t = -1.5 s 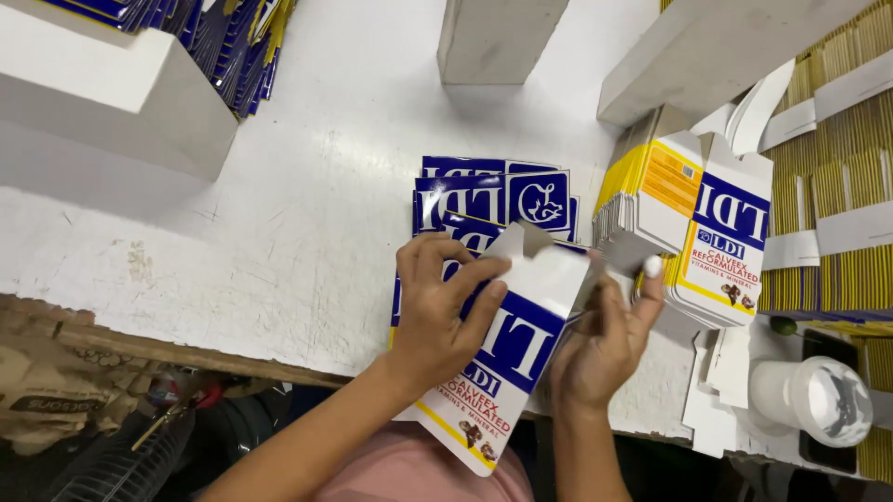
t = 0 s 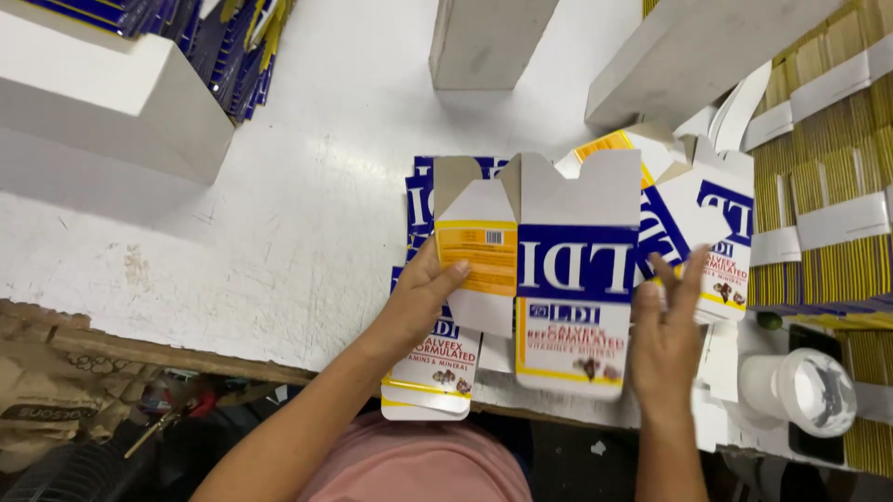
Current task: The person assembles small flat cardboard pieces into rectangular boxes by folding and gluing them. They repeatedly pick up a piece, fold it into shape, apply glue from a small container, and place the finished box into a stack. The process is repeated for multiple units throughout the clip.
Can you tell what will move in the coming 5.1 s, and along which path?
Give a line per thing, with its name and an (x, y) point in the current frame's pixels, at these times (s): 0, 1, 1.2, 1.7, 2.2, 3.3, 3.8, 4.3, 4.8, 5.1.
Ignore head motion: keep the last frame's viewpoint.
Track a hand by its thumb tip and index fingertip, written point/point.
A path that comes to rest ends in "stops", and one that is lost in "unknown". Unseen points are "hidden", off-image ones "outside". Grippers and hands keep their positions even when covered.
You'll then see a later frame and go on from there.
blue, white and yellow LDI carton: (544, 272) (542, 338) (532, 356) (466, 298) (477, 295) (479, 325) (486, 317) (467, 323) stops
blue, white and yellow LDI carton: (663, 216) (663, 216) (663, 216) (663, 216) (663, 216) (663, 216) (663, 216) (690, 206) (589, 311) (548, 364)
left hand: (467, 264)/(473, 235) (499, 298)/(491, 225) (469, 260)/(472, 260) (458, 268)/(444, 225) (495, 316)/(442, 235) (478, 292)/(454, 258) (471, 267)/(459, 239) (463, 316)/(508, 284) (492, 298)/(492, 265) (498, 288)/(481, 242)
right hand: (643, 287)/(707, 244) (619, 326)/(594, 223) (608, 317)/(606, 217) (540, 251)/(566, 226) (550, 280)/(608, 221) (587, 288)/(635, 253) (538, 265)/(566, 225) (683, 251)/(781, 207) (668, 336)/(741, 281) (629, 329)/(618, 248)

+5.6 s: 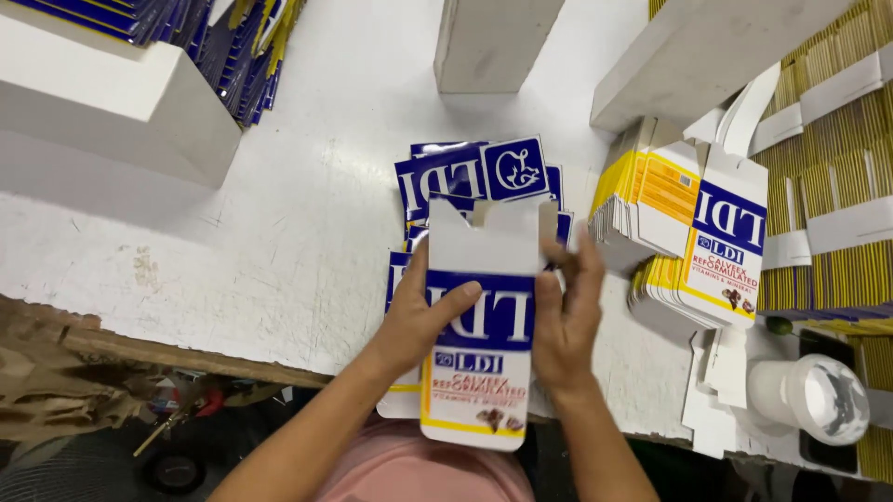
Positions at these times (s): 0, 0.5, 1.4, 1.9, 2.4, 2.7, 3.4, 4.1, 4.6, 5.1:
blue, white and yellow LDI carton: (481, 321) (475, 306) (473, 311) (473, 311) (473, 311) (473, 311) (484, 323) (421, 336) stops
blue, white and yellow LDI carton: (705, 231) (705, 231) (705, 231) (705, 231) (705, 231) (705, 231) (705, 231) (705, 231) (524, 278) (547, 357)
left hand: (474, 286)/(458, 234) (490, 324)/(438, 237) (486, 334)/(435, 244) (485, 331)/(436, 250) (486, 331)/(440, 256) (489, 328)/(441, 251) (471, 283)/(470, 261) (476, 315)/(509, 278) (471, 280)/(480, 259) (475, 275)/(473, 259)
right hand: (533, 282)/(581, 233) (522, 276)/(591, 223) (766, 402)/(814, 413) (815, 423)/(834, 410) (564, 284)/(558, 256) (544, 293)/(528, 259) (592, 286)/(620, 254) (678, 264)/(812, 227) (555, 345)/(661, 248) (621, 339)/(578, 249)

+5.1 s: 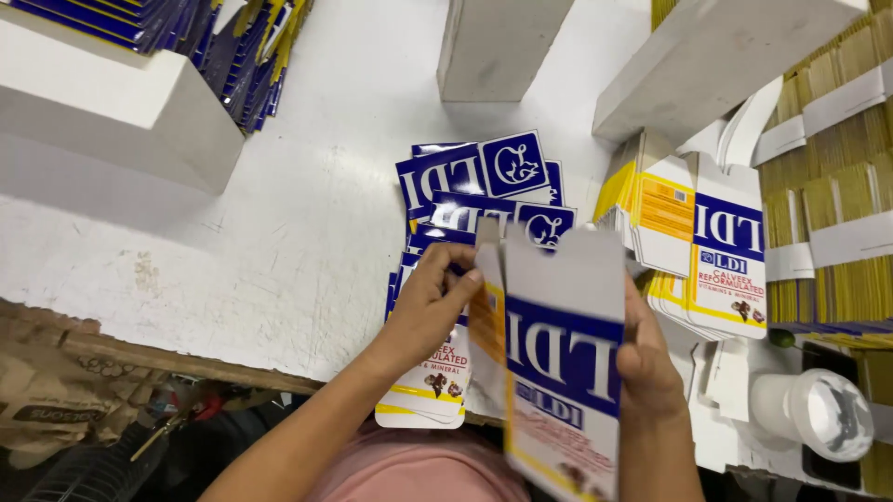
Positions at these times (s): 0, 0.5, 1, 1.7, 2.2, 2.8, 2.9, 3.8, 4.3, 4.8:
blue, white and yellow LDI carton: (551, 360) (490, 297) (503, 330) (482, 310) (483, 304) (473, 300) (473, 300) (457, 322) (461, 331) (433, 389)
stack of folded LDI cartons: (474, 251) (474, 251) (474, 251) (474, 251) (474, 251) (474, 251) (474, 251) (474, 251) (480, 268) (448, 340)
left hand: (477, 276)/(476, 261) (470, 279)/(458, 220) (480, 287)/(491, 272) (501, 319)/(456, 240) (495, 318)/(454, 246) (483, 312)/(440, 248) (482, 315)/(440, 250) (448, 269)/(441, 235) (530, 139)/(496, 91) (483, 354)/(501, 236)
right hand: (627, 343)/(582, 251) (529, 293)/(642, 218) (592, 259)/(574, 240) (555, 291)/(631, 231) (598, 277)/(586, 260) (480, 280)/(468, 238) (482, 280)/(475, 238) (526, 265)/(547, 229) (510, 288)/(575, 247) (475, 333)/(568, 268)

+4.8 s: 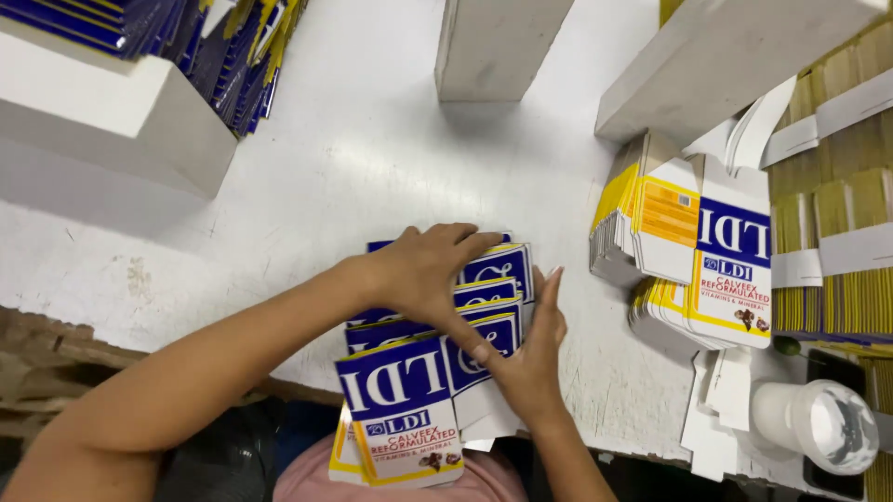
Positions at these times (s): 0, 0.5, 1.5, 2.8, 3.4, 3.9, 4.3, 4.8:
blue, white and yellow LDI carton: (426, 397) (375, 359) (328, 281) hidden hidden hidden hidden hidden
stack of folded LDI cartons: (440, 349) (401, 343) (356, 245) (457, 288) (478, 300) (480, 288) (484, 257) (489, 390)
left hand: (474, 364)/(495, 240) (387, 316)/(404, 260) (312, 219)/(324, 155) (439, 344)/(386, 207) (479, 375)/(388, 232) (466, 343)/(408, 237) (487, 297)/(430, 251) (473, 366)/(445, 329)
right hand: (469, 340)/(565, 272) (509, 334)/(551, 283) (562, 337)/(601, 301) (577, 284)/(608, 237) (549, 286)/(582, 250) (558, 290)/(579, 263) (584, 312)/(590, 287) (531, 393)/(695, 243)

